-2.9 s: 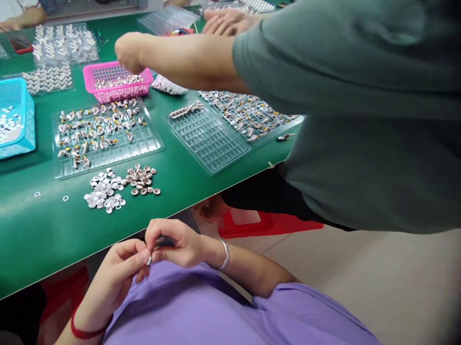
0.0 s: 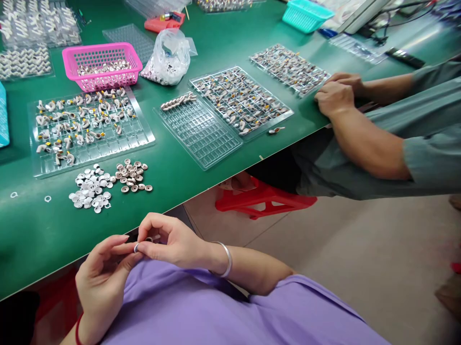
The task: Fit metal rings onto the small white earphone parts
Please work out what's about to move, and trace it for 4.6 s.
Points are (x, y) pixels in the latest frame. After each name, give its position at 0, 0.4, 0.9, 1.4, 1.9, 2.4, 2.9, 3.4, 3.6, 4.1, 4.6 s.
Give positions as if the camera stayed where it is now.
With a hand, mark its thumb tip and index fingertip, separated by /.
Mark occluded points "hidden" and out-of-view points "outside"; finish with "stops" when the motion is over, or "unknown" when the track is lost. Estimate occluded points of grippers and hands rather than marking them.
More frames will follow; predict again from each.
small white earbud: (136, 247) (164, 202) (161, 201) (147, 219) (142, 226) (141, 231) (144, 236) (140, 237) (139, 237) (137, 248) (130, 247)
left hand: (139, 251)/(126, 238) (151, 205)/(148, 201) (154, 197)/(154, 194) (145, 227)/(141, 215) (146, 233)/(144, 221) (145, 235)/(147, 226) (142, 244)/(149, 234) (142, 243)/(138, 229) (142, 243)/(136, 235) (139, 252)/(138, 246) (126, 250)/(123, 240)
right hand: (135, 252)/(141, 243) (166, 201)/(168, 207) (164, 201)/(167, 205) (149, 218)/(155, 221) (145, 227)/(152, 231) (145, 230)/(150, 235) (144, 242)/(150, 236) (141, 240)/(143, 235) (139, 242)/(139, 238) (136, 251)/(136, 250) (136, 242)/(132, 244)

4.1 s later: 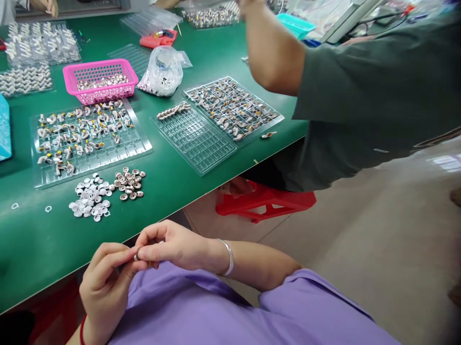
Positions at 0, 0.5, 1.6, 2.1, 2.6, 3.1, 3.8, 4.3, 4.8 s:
left hand: (139, 260)/(137, 253) (125, 258)/(122, 248) (134, 263)/(131, 249) (132, 257)/(134, 253) (137, 264)/(132, 270) (141, 259)/(133, 273) (139, 257)/(130, 272) (141, 256)/(130, 263) (143, 259)/(129, 249)
right hand: (135, 258)/(136, 258) (135, 250)/(132, 251) (141, 277)/(130, 257) (145, 272)/(140, 247) (143, 275)/(141, 250) (144, 278)/(141, 246) (140, 267)/(144, 266) (142, 266)/(144, 262) (144, 261)/(128, 253)

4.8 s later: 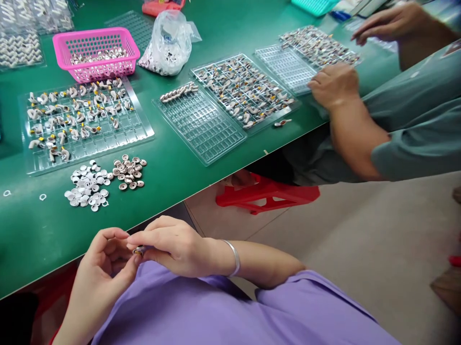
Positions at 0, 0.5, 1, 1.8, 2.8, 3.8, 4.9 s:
left hand: (141, 252)/(126, 240) (140, 254)/(140, 243) (139, 256)/(143, 249) (136, 259)/(140, 253) (138, 257)/(137, 249) (138, 261)/(140, 254) (137, 251)/(138, 240)
right hand: (142, 255)/(125, 247) (142, 266)/(136, 246) (150, 278)/(148, 247) (144, 264)/(140, 261) (145, 259)/(132, 249) (141, 272)/(129, 251) (143, 246)/(124, 245)

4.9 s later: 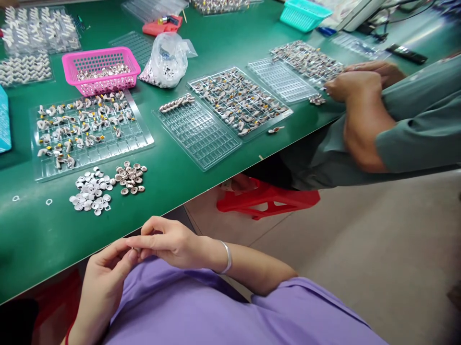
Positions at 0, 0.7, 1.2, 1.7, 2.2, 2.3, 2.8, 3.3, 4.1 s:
left hand: (139, 252)/(140, 241) (136, 259)/(135, 244) (139, 260)/(138, 247) (138, 259)/(136, 245) (137, 262)/(140, 249) (138, 262)/(140, 249) (141, 260)/(144, 247) (140, 259)/(141, 247) (138, 256)/(143, 240)
right hand: (145, 247)/(126, 246) (143, 253)/(137, 249) (148, 253)/(139, 254) (150, 253)/(141, 252) (148, 255)/(140, 253) (150, 255)/(141, 253) (151, 254)/(141, 251) (147, 252)/(142, 251) (145, 251)/(142, 249)

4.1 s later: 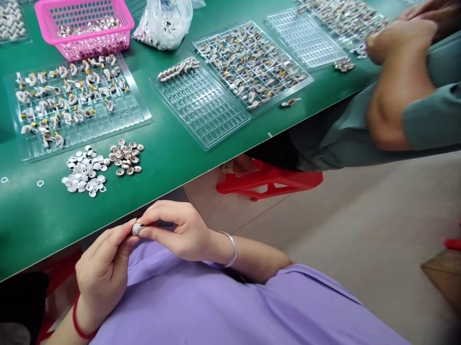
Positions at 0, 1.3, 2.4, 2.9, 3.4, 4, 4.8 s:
small white earbud: (137, 229) (141, 229) (141, 241) (143, 243) (144, 243) (145, 237) (145, 235)
left hand: (133, 238)/(137, 223) (136, 235)/(133, 228) (135, 247)/(135, 237) (137, 250)/(135, 238) (133, 253)/(140, 243) (137, 247)/(145, 237) (140, 246)/(145, 238)
right hand: (139, 234)/(136, 232) (145, 232)/(141, 234) (152, 244)/(142, 242) (159, 243)/(146, 243) (164, 240)/(149, 241) (150, 241)/(144, 238) (149, 238)/(144, 238)

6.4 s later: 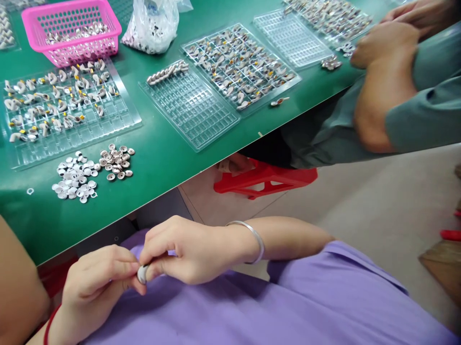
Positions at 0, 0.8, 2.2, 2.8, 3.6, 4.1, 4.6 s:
small white earbud: (143, 274) (144, 295) (139, 284) (122, 251) (120, 247) (117, 255) (115, 252)
left hand: (137, 273)/(148, 277) (139, 295)/(153, 293) unknown
right hand: (143, 279)/(143, 284) (147, 290)/(148, 310) (153, 277)/(151, 288) (133, 259)/(128, 249) (131, 257)/(127, 247) (128, 249)/(116, 252) (134, 252)/(112, 256)

